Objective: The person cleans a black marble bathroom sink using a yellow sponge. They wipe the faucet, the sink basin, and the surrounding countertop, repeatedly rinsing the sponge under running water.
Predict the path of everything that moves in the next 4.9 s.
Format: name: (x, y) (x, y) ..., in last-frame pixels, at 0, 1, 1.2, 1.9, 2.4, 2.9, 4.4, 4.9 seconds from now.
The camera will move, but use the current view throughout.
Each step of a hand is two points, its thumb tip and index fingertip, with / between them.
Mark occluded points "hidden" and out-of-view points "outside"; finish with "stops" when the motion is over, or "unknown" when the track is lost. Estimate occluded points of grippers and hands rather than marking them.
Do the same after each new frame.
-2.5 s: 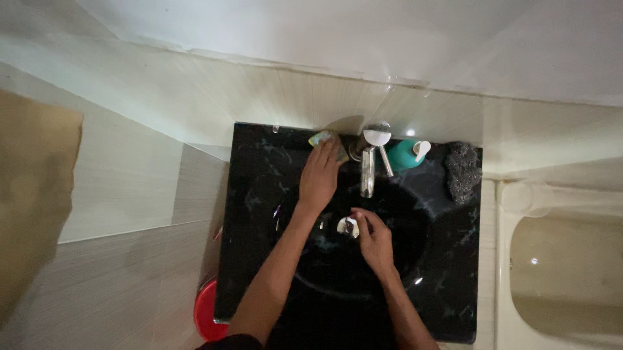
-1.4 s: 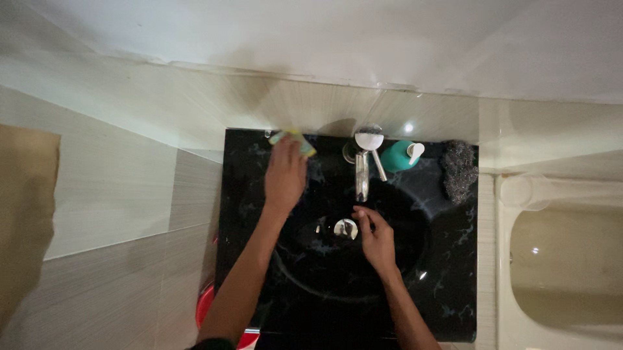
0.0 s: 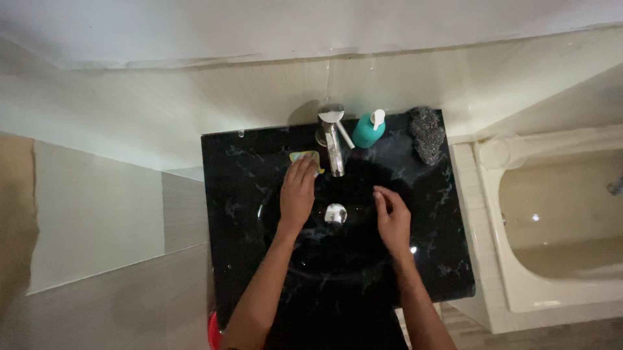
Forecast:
yellow sponge: (306, 162) (353, 147) (357, 135) (352, 126) (373, 144) (375, 144) (326, 175) (327, 177)
teal soap pump bottle: (368, 129) (400, 128) (410, 135) (428, 147) (435, 150) (432, 154) (375, 135) (369, 126)
left hand: (312, 175)/(315, 163) (355, 162)/(357, 145) (364, 147)/(364, 130) (356, 145)/(359, 123) (378, 160)/(380, 141) (380, 158)/(382, 142) (331, 187)/(331, 173) (333, 184)/(332, 172)
right hand: (378, 195)/(377, 187) (391, 138)/(410, 113) (402, 144)/(421, 119) (420, 156)/(437, 135) (427, 159)/(441, 139) (424, 164)/(438, 142) (367, 149)/(387, 123) (377, 149)/(395, 124)

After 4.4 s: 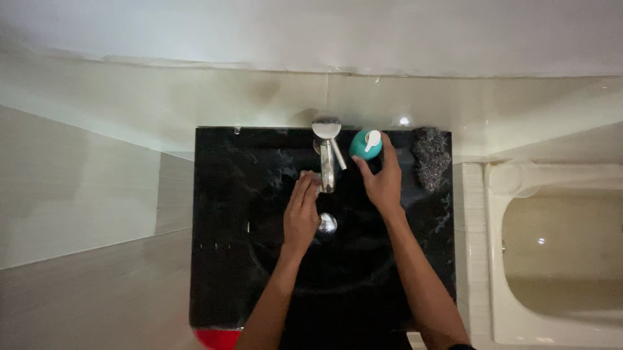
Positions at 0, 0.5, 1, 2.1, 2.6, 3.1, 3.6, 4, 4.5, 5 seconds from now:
yellow sponge: (311, 180) (312, 181) (383, 184) (421, 154) (444, 146) (409, 142) (416, 144) (421, 146) (428, 148) (440, 158)
steel wool scourer: (431, 157) (431, 157) (435, 153) (487, 164) (486, 169) (482, 169) (496, 169) (491, 171) (493, 171) (487, 173)
left hand: (314, 192)/(316, 178) (317, 190)/(317, 177) (379, 196)/(389, 180) (420, 171)/(420, 149) (445, 159)/(447, 136) (409, 157)/(407, 135) (447, 163)/(455, 144) (454, 161)/(459, 149) (447, 165)/(436, 141) (437, 178)/(448, 156)
right hand: (355, 159)/(380, 133) (366, 160)/(389, 136) (422, 175)/(434, 166) (490, 180)/(496, 180) (488, 184)/(494, 185) (484, 183)/(489, 185) (496, 184)/(499, 184) (493, 185)/(497, 187) (495, 184)/(499, 185) (490, 185)/(494, 187)

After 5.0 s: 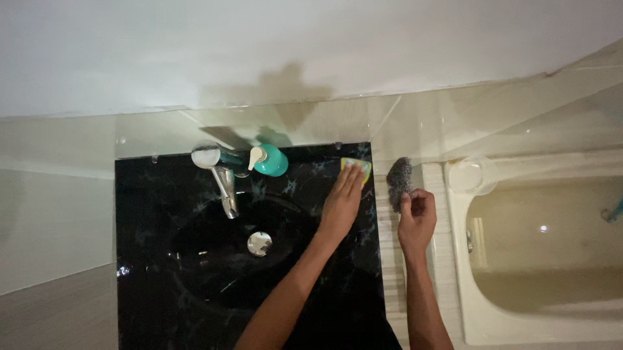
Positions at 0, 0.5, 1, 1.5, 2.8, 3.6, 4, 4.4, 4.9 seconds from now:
yellow sponge: (355, 172) (354, 157) (332, 156) (315, 190) (320, 248) (356, 205) (355, 215) (348, 195) (352, 230)
steel wool scourer: (400, 183) (399, 184) (398, 184) (379, 179) (317, 167) stops
left hand: (356, 192)/(362, 170) (357, 177)/(362, 154) (337, 173)/(337, 152) (317, 204)/(315, 189) (308, 247)/(315, 237) (311, 237)/(315, 229) (307, 234)/(310, 227) (304, 235)/(308, 227) (300, 241)/(304, 234)
right hand: (406, 194)/(410, 196) (403, 197)/(406, 199) (401, 197)/(405, 198) (373, 200)/(380, 194) (315, 251)/(325, 231) (349, 228)/(349, 207) (359, 235)/(348, 225) (354, 208)/(344, 192) (361, 242)/(350, 225)

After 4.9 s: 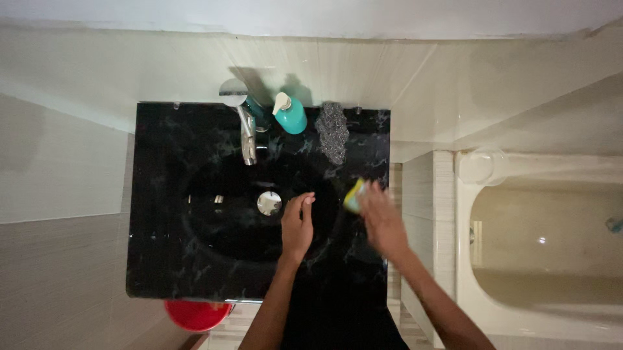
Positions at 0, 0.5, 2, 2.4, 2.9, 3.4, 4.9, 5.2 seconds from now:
yellow sponge: (359, 196) (365, 175) (364, 246) (339, 294) (337, 270) (360, 283) (334, 267) (259, 290)
left hand: (307, 199)/(312, 194) (309, 214)/(313, 209) (290, 298)/(295, 287) (298, 299)/(302, 290) (318, 300)/(320, 292) (304, 319)/(305, 311) (242, 318)/(247, 306) (225, 318)/(230, 308)
right hand: (367, 209)/(358, 190) (370, 191)/(366, 169) (360, 262)/(366, 243) (347, 308)/(340, 291) (342, 287)/(338, 269) (362, 298)/(360, 281) (325, 279)/(332, 264) (262, 306)/(260, 289)

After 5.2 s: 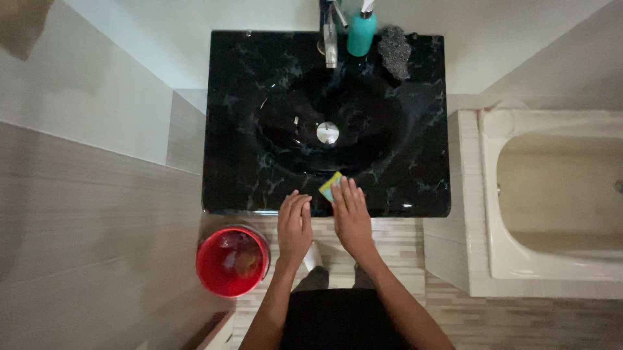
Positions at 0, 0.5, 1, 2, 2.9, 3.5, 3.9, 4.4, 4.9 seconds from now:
yellow sponge: (333, 188) (430, 187) (423, 182) (376, 168) (301, 179) (326, 185) (269, 194) (411, 196) (391, 190)
left hand: (307, 205)/(309, 200) (344, 202)/(346, 196) (358, 201)/(359, 195) (297, 203)/(299, 197) (227, 203)/(228, 195) (225, 206)/(227, 198) (246, 208)/(248, 200) (299, 212)/(301, 204) (343, 214)/(343, 206)
right hand: (335, 205)/(335, 184) (420, 198)/(431, 181) (419, 198)/(424, 176) (372, 184)/(378, 163) (299, 195)/(301, 177) (324, 199)/(326, 181) (276, 214)/(271, 192) (403, 209)/(415, 192) (393, 209)/(396, 188)

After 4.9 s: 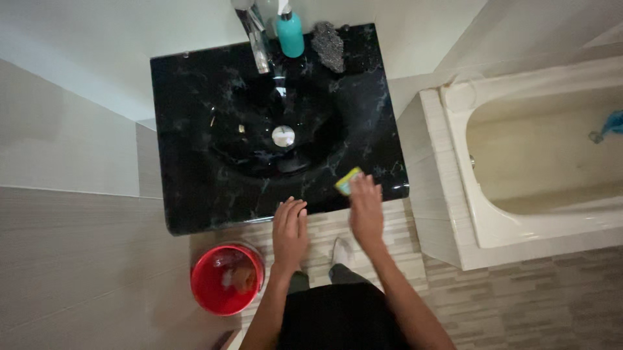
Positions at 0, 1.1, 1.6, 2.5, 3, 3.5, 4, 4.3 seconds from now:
yellow sponge: (350, 182) (348, 173) (275, 203) (216, 203) (209, 202) (226, 190) (188, 162) (188, 175)
left hand: (304, 213)/(304, 205) (286, 217)/(286, 210) (248, 218)/(247, 210) (194, 218)/(195, 209) (214, 229)/(206, 205) (224, 200)/(220, 181) (192, 175)/(191, 162) (196, 188)/(189, 176)
right hand: (356, 199)/(354, 179) (353, 181)/(349, 165) (280, 219)/(276, 199) (225, 214)/(215, 197) (219, 208)/(219, 194) (230, 183)/(233, 179) (228, 159)/(229, 158) (226, 156)/(226, 155)

